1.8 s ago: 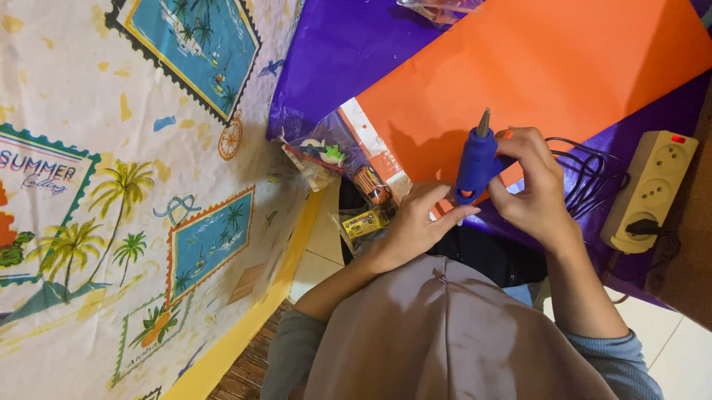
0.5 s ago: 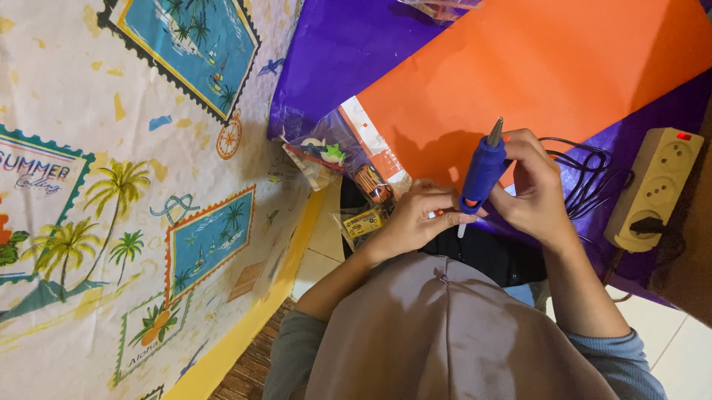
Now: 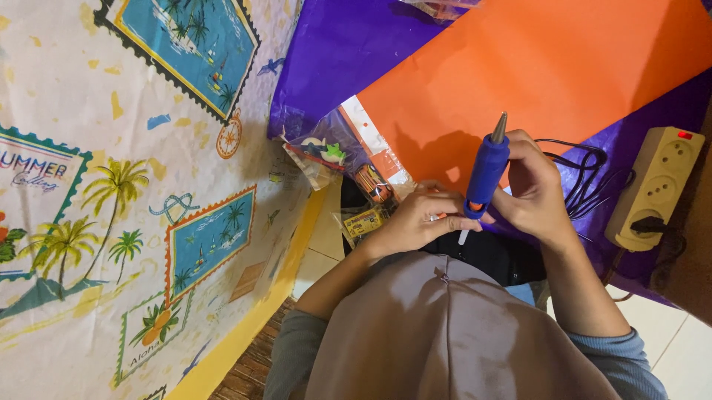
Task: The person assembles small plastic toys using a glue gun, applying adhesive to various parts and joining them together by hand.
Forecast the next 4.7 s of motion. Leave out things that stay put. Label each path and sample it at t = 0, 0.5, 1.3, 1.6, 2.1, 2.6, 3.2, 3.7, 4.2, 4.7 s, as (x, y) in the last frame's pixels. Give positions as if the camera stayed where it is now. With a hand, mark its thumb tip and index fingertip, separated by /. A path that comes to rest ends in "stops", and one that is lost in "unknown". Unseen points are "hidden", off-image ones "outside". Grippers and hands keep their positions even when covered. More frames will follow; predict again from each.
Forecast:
blue hot glue gun: (486, 172) (483, 165) (484, 168) (479, 163) (486, 157) (478, 151) stops
left hand: (473, 225)/(480, 226) (470, 215)/(470, 206) (469, 215)/(480, 222) (469, 215)/(482, 214) (400, 181)/(399, 179) (387, 172)/(371, 181) (372, 142)/(364, 146) (380, 145)/(372, 124) (379, 145)/(372, 123) (440, 197)/(435, 170)
right hand: (475, 172)/(481, 162) (471, 164)/(477, 150) (476, 167)/(478, 153) (474, 168)/(476, 150) (516, 171)/(492, 137) (481, 172)/(454, 141) (382, 175)/(381, 143) (390, 173)/(382, 141) (423, 209)/(420, 173) (444, 229)/(444, 193)

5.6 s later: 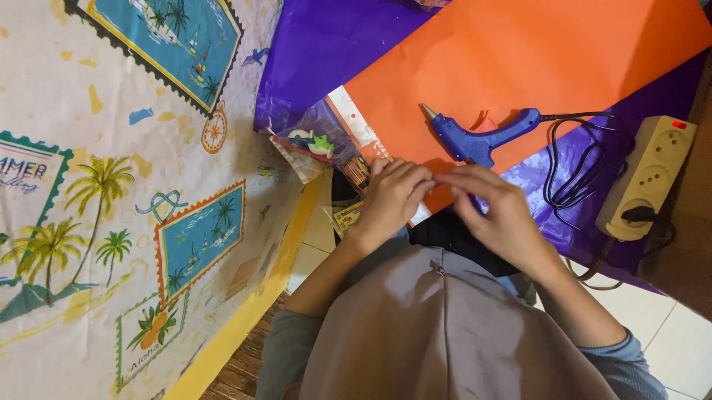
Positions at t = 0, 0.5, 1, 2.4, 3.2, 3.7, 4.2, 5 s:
left hand: (435, 178)/(434, 181) (405, 161)/(417, 178) (391, 155)/(392, 155) (383, 124)/(368, 102) (389, 126)/(376, 111) (379, 114)/(369, 121) (361, 113)/(365, 120) (374, 116)/(363, 120)
right hand: (453, 191)/(439, 177) (406, 189)/(403, 178) (423, 177)/(414, 171) (429, 195)/(416, 182) (424, 199)/(414, 177) stops

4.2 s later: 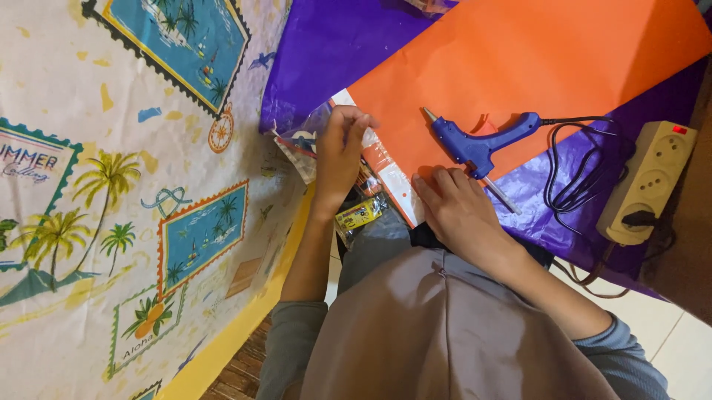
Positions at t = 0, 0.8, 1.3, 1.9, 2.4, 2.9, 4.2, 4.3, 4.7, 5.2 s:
left hand: (364, 115)/(369, 122) (378, 118)/(367, 122) (371, 114)/(368, 120) (373, 140)/(371, 128) (374, 140)/(370, 126) (372, 143)/(372, 122) (381, 118)/(369, 120) (381, 116)/(367, 121) (374, 109)/(370, 122) (381, 134)/(366, 117)

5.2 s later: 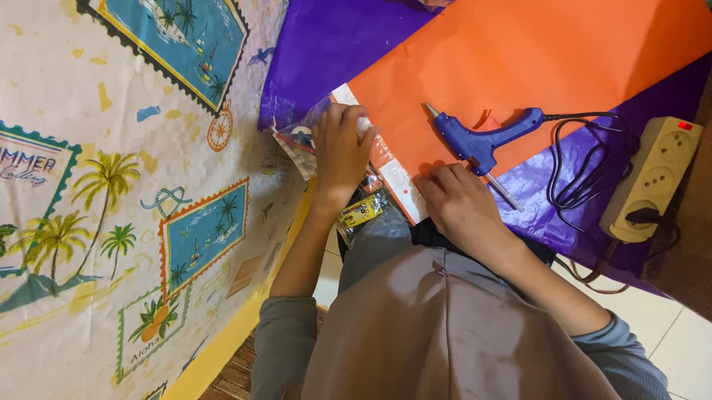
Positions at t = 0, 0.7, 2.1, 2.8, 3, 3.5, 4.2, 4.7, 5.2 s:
left hand: (382, 131)/(367, 114) (396, 127)/(382, 129) (493, 210)/(484, 206) (582, 246)/(581, 245) (593, 242)/(603, 241) (570, 212)/(557, 221) (577, 215)/(603, 180) (594, 244)/(615, 193) (579, 242)/(605, 186)
right hand: (425, 190)/(420, 181) (414, 176)/(417, 170) (499, 167)/(500, 194) (606, 195)/(605, 181) (591, 214)/(575, 183) (550, 223)/(542, 207) (565, 193)/(584, 185) (609, 190)/(598, 191) (602, 191)/(589, 191)

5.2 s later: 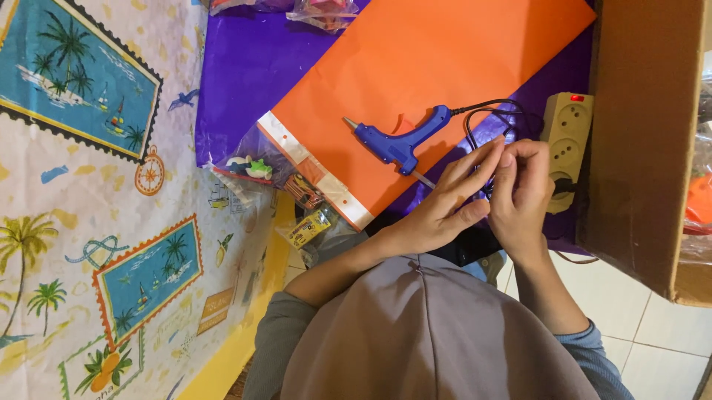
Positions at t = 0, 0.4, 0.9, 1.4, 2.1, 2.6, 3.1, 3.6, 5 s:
bagged green toy bus: hidden hidden hidden (703, 171) (703, 171) (703, 171) (703, 171) (703, 171) (678, 99)
left hand: (490, 208)/(502, 149) (493, 211)/(502, 144) (507, 212)/(529, 136) (514, 224)/(553, 154) (520, 170)/(558, 148) (535, 184)/(563, 173) (503, 189)/(508, 180) (506, 205)/(500, 206) (601, 254)/(619, 215)
right hand: (510, 153)/(501, 156) (504, 154)/(497, 155) (523, 163)/(518, 151) (546, 172)/(536, 163) (550, 170)/(542, 173) (569, 182)/(560, 191) (526, 187)/(521, 201) (535, 196)/(527, 200) (637, 171)/(655, 127)

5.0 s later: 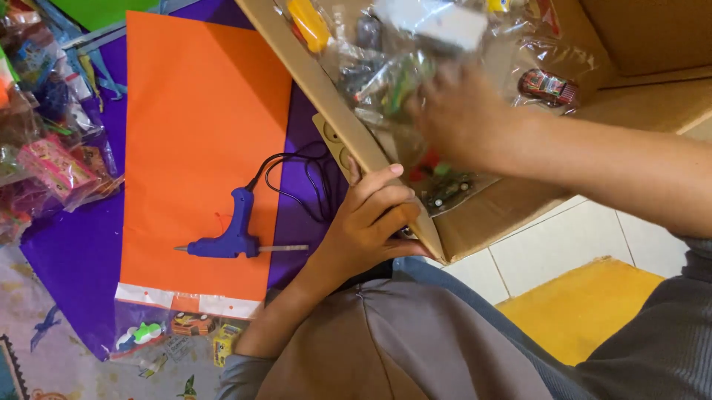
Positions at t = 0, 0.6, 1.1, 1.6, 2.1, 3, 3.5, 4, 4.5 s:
bagged green toy camera: (432, 172) (432, 172) (432, 172) (432, 172) (409, 141) (409, 153) (312, 270) (254, 308) (235, 303)
bagged orange toy camera: hidden hidden hidden (472, 98) (459, 117) (421, 178) stops
bagged green toy bus: (403, 84) (408, 98) (359, 73) stops
left hand: (433, 247)/(418, 210) (433, 247)/(417, 209) (433, 244)/(417, 206) (441, 242)/(417, 206) (434, 244)/(421, 206) (374, 228)/(362, 190) (330, 273)/(315, 235) (251, 301)/(251, 268) (233, 298)/(223, 269)
right hand: (442, 134)/(426, 95) (445, 152)/(425, 145) (438, 137)/(428, 119) (446, 167)/(401, 131) (439, 149)/(415, 119) (420, 156)/(400, 139) (347, 271)/(317, 260) (275, 290)/(286, 297) (260, 269)/(274, 278)

